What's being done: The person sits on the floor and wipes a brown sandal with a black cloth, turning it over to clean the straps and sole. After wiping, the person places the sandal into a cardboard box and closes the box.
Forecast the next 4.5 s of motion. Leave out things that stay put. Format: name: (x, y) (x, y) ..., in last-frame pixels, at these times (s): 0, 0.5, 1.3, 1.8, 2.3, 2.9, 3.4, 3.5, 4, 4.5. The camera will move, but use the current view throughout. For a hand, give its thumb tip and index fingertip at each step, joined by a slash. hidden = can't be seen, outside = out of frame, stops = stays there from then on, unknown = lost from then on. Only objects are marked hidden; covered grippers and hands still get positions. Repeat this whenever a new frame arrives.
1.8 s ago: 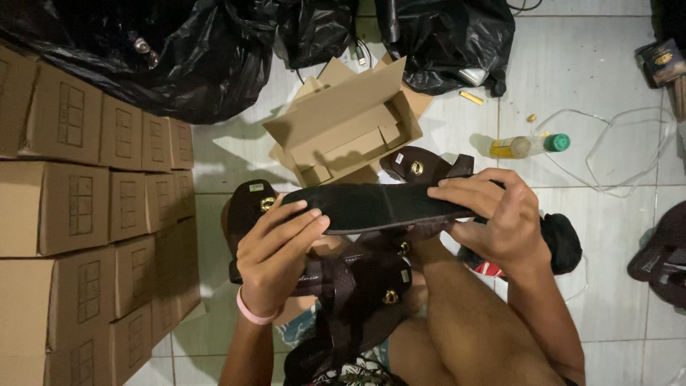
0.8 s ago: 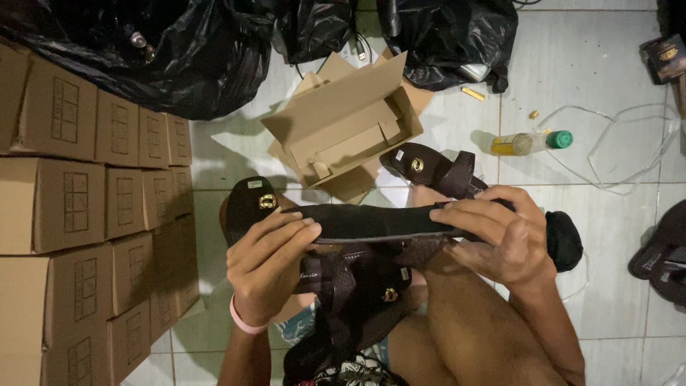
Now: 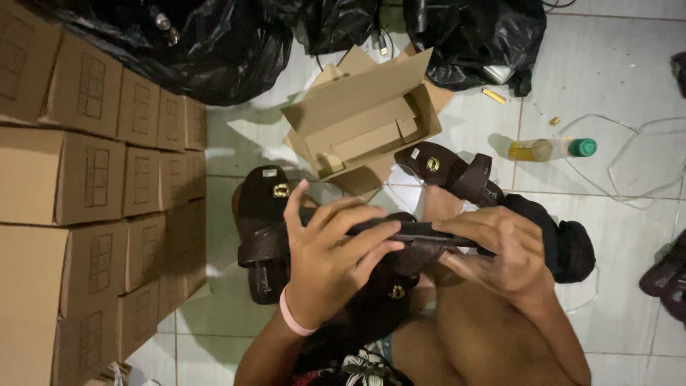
brown sandal with gold buckle and black sole: (399, 232) (401, 231) (391, 207) (377, 147) (385, 188) (406, 206) (411, 205) (410, 204) (411, 213) (420, 230)
left hand: (399, 245)/(395, 225) (404, 252)/(402, 240) (368, 216)/(359, 198) (320, 233)/(256, 192) (333, 216)/(310, 180) (346, 250)/(313, 205) (357, 254)/(327, 207) (355, 252)/(325, 209) (359, 252)/(330, 190) (402, 238)/(401, 206)
right hand: (426, 243)/(505, 214) (437, 252)/(520, 230) (431, 204)/(448, 180) (451, 156)/(429, 152) (467, 164)/(439, 176) (514, 161)/(464, 187) (525, 153)/(472, 176) (527, 153)/(472, 175) (539, 200)/(483, 194) (474, 185)/(473, 173)

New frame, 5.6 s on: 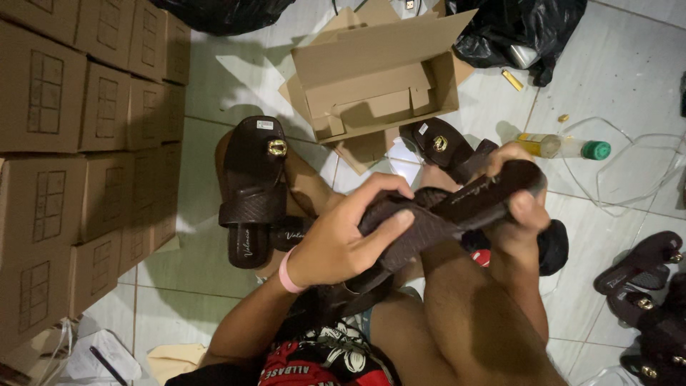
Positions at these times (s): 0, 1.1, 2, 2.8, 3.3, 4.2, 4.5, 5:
brown sandal with gold buckle and black sole: (427, 228) (409, 220) (413, 224) (414, 227) (412, 223) (390, 214) (343, 208) (322, 234)
left hand: (408, 226)/(408, 194) (327, 215)/(334, 208) (386, 233)/(398, 221) (397, 240)/(409, 238) (392, 244)/(413, 238) (365, 228)/(384, 212) (340, 228)/(325, 226) (327, 267)/(292, 296)
right hand: (521, 196)/(491, 171) (490, 272)/(497, 268) (467, 239)/(485, 249) (469, 258)/(485, 264) (475, 269)/(485, 265) (422, 227)/(428, 212) (407, 201)/(400, 183) (400, 218)/(401, 203)

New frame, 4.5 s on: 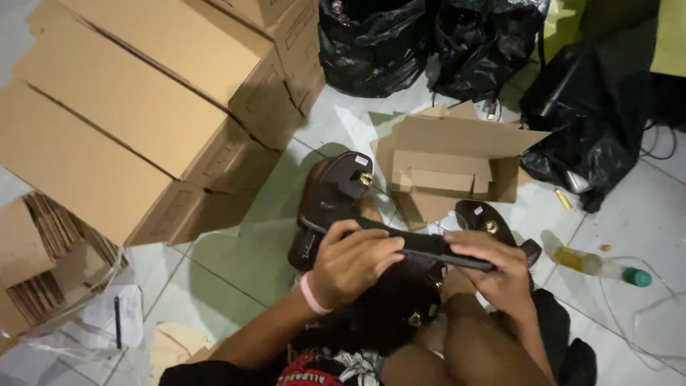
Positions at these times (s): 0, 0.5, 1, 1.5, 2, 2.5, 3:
brown sandal with gold buckle and black sole: (402, 243) (387, 252) (392, 261) (402, 265) (183, 265) (154, 237) (46, 231)
left hand: (400, 255)/(394, 245) (388, 276)/(368, 277) (383, 291)/(385, 288) (362, 276)/(382, 261) (163, 294)/(91, 280) (197, 273)/(164, 279) (220, 270)/(189, 273)
right hand: (453, 262)/(454, 243) (448, 270)/(455, 254) (454, 281)/(462, 264) (445, 273)/(452, 245) (288, 316)/(258, 236) (190, 261)/(188, 220) (92, 258)/(81, 221)

